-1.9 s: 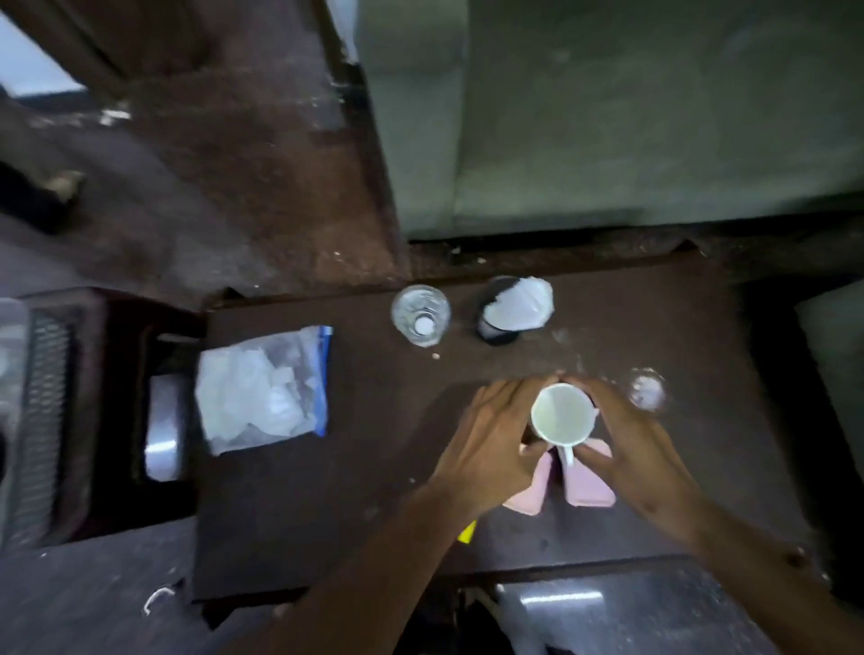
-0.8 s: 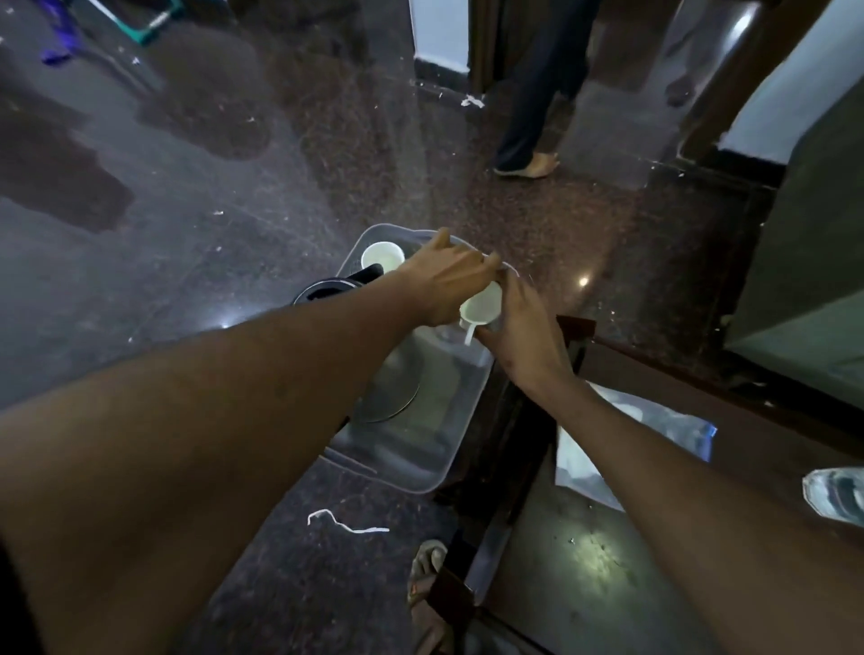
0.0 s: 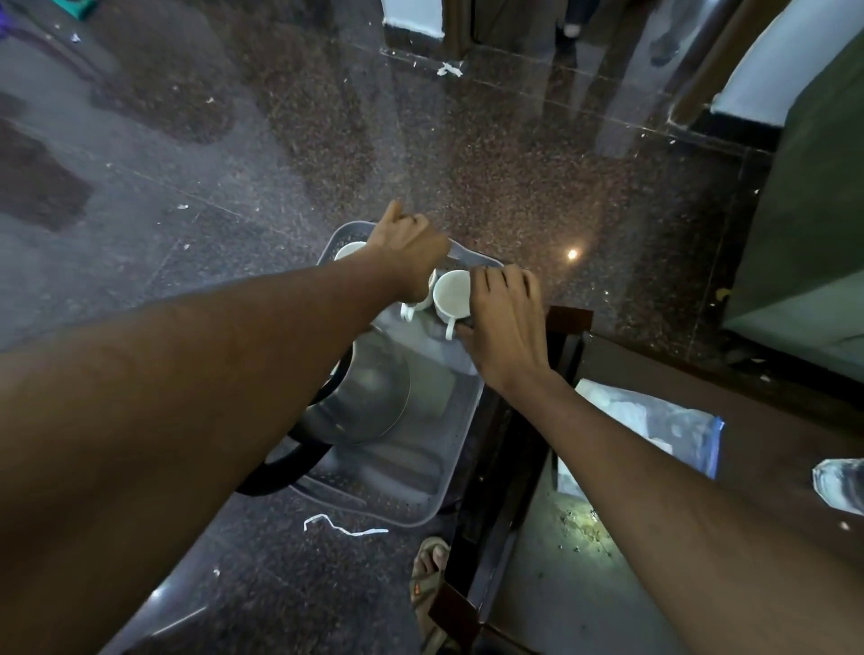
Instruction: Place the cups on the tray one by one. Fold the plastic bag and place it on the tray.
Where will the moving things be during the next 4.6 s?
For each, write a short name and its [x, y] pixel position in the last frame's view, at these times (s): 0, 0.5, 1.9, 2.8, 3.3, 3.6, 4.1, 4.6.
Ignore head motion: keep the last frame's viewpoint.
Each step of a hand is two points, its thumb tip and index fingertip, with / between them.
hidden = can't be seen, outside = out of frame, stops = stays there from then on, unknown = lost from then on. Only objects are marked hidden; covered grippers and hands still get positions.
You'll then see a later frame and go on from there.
clear plastic bag with blue zip: [648, 432] [648, 432] [648, 432] [648, 432] [645, 452] [645, 459] [659, 473] [651, 472]
left hand: [412, 278]/[422, 259] [439, 281]/[445, 243] outside [676, 460]/[654, 401] [612, 428]/[592, 381] [603, 464]/[567, 421] [638, 479]/[596, 432] [647, 408]/[640, 413]
right hand: [458, 323]/[476, 283] [501, 346]/[513, 296] outside [770, 546]/[768, 519] [684, 489]/[694, 508] [711, 474]/[708, 472] [734, 447]/[747, 433] [736, 440]/[728, 443]

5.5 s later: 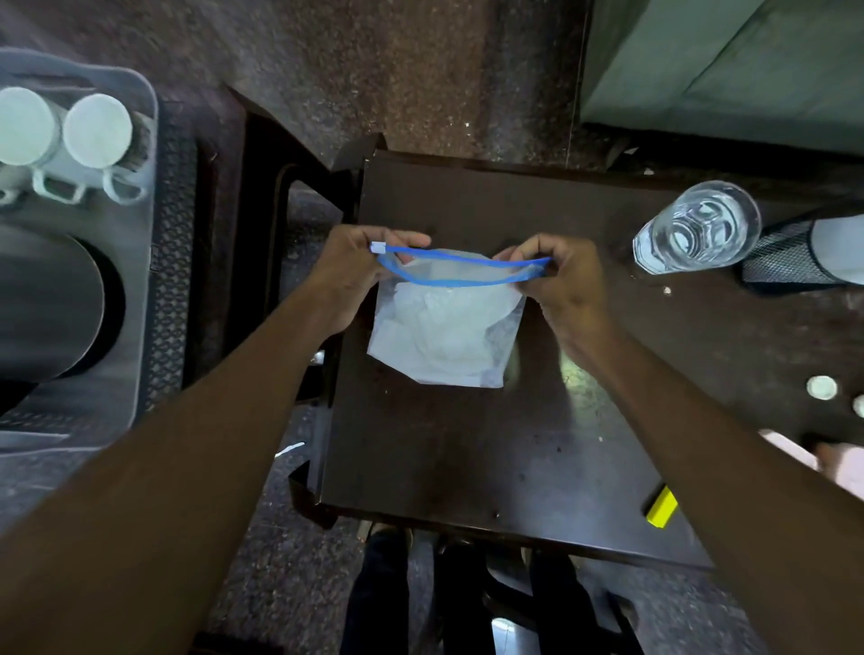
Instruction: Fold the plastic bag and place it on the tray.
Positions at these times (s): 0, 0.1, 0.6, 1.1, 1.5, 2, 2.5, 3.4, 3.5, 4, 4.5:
clear plastic bag with blue zip: [448, 319] [446, 319] [444, 327] [451, 324] [435, 317] [441, 322] [439, 349] [434, 354] [433, 358] [425, 390] [423, 394]
left hand: [401, 268]/[412, 269] [391, 282]/[413, 273] [423, 272]/[429, 227] [417, 308]/[397, 248] [420, 298]/[412, 240] [419, 289]/[426, 244] [389, 326]/[407, 319] [413, 369]/[415, 341] [416, 359]/[416, 336] [409, 398]/[409, 355] [393, 383]/[412, 355]
right hand: [519, 294]/[509, 275] [528, 298]/[506, 280] [531, 311]/[505, 300] [510, 365]/[514, 322] [449, 330]/[457, 274] [485, 295]/[498, 253] [501, 358]/[480, 329] [465, 380]/[461, 341] [465, 379]/[461, 341] [450, 400]/[452, 371] [448, 394]/[452, 370]

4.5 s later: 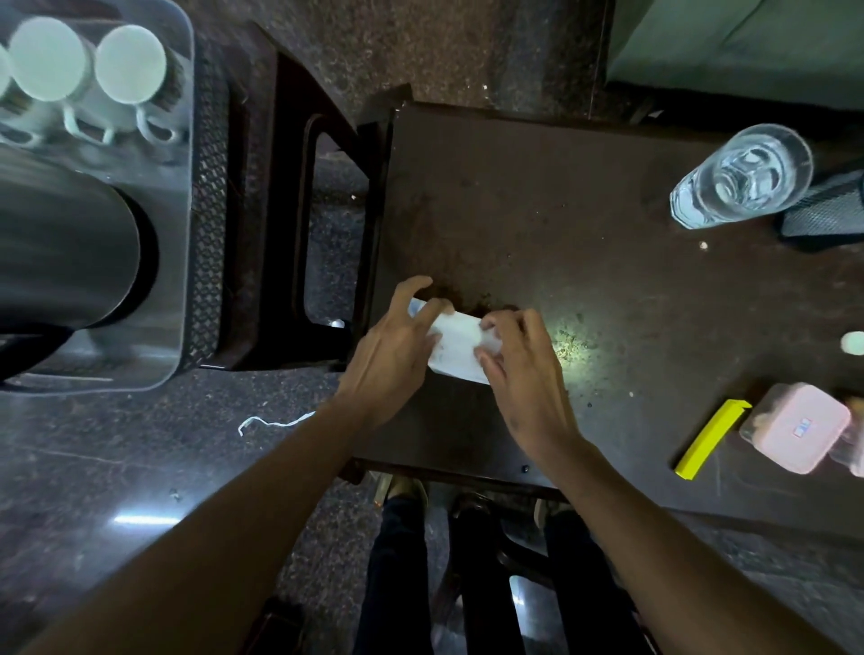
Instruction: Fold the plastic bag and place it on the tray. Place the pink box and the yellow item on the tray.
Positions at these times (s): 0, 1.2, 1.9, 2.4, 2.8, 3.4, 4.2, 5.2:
clear plastic bag with blue zip: [459, 346] [128, 260] [157, 276] [187, 276] [160, 253] [160, 253] [160, 253] hidden
pink lidded box: [798, 427] [798, 427] [798, 427] [798, 427] [798, 427] [798, 427] [802, 379] [131, 327]
pink lidded box: [853, 439] [853, 439] [853, 439] [853, 439] [853, 439] [853, 439] outside [100, 192]
left hand: [426, 338]/[445, 310] [103, 334]/[105, 336] [165, 335]/[175, 324] [210, 328]/[197, 297] unknown
right hand: [482, 348]/[486, 324] [115, 174]/[99, 135] [192, 250]/[162, 220] [163, 240]/[148, 211] [448, 336]/[433, 295] outside [853, 446]/outside [93, 257]/[55, 117]

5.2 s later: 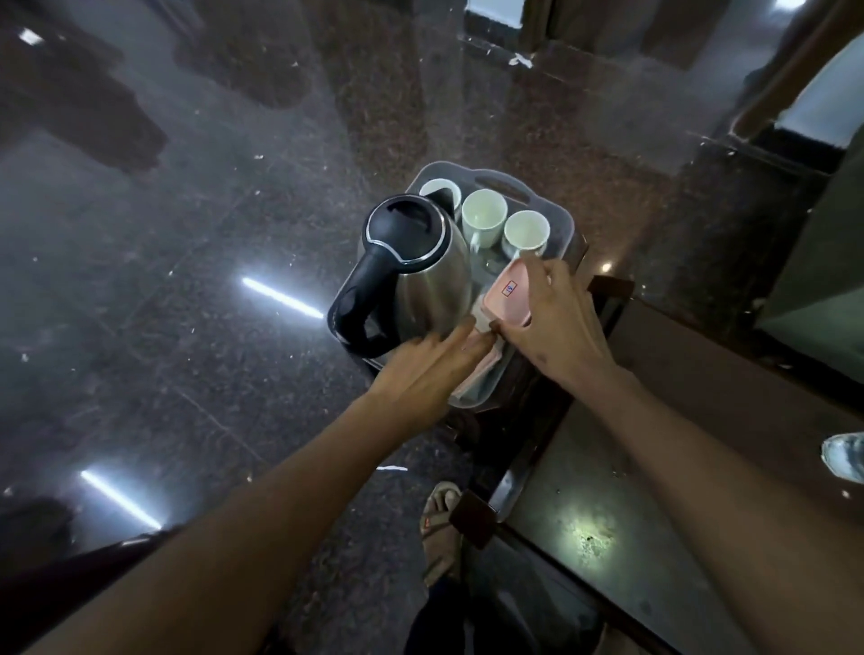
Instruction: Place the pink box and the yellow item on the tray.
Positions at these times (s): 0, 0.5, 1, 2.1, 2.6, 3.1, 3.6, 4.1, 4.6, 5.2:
pink lidded box: [509, 293] [498, 296] [493, 306] stops
yellow bag clip: hidden hidden hidden hidden hidden outside [836, 617] [724, 515] [591, 395] [476, 309]
small white caps: outside outside outside outside outside outside outside [853, 550] [716, 440] [475, 247]
left hand: [439, 378]/[497, 325] [430, 378]/[477, 326] [456, 379]/[469, 325] [803, 582]/[795, 551] outside outside/[852, 624] [832, 642]/[810, 597] unknown
right hand: [493, 325]/[523, 257] [482, 323]/[513, 279] [489, 322]/[506, 298] outside outside outside outside unknown

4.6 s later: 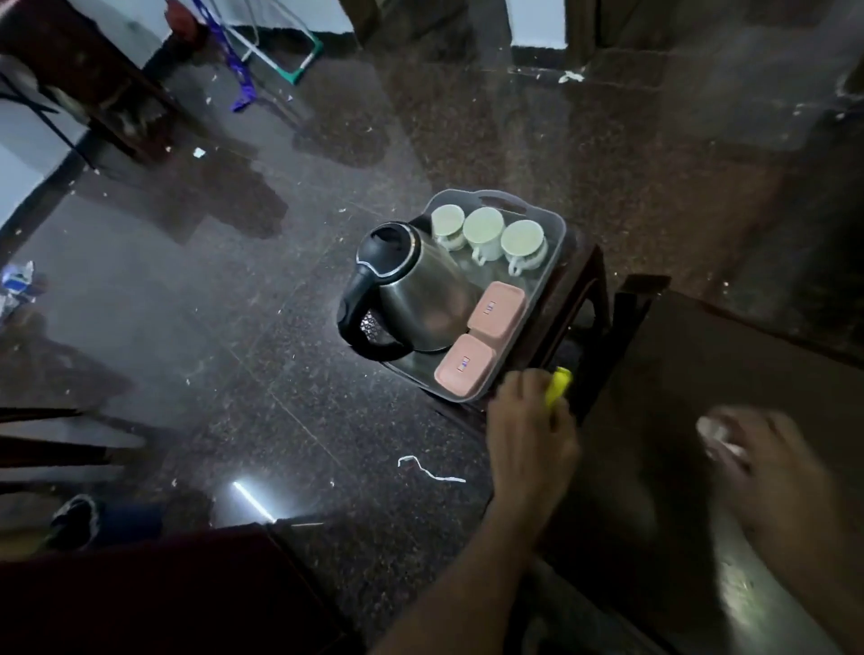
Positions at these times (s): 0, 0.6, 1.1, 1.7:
yellow bag clip: [558, 385] [457, 313] [452, 338] [439, 350]
small white caps: [714, 434] [465, 260] [470, 265] [480, 277]
left hand: [560, 400]/[555, 388] [454, 327]/[454, 318] [443, 366]/[438, 336] [430, 376]/[429, 364]
right hand: [693, 431]/[706, 428] [472, 267]/[464, 261] [471, 269]/[465, 262] [484, 275]/[474, 270]

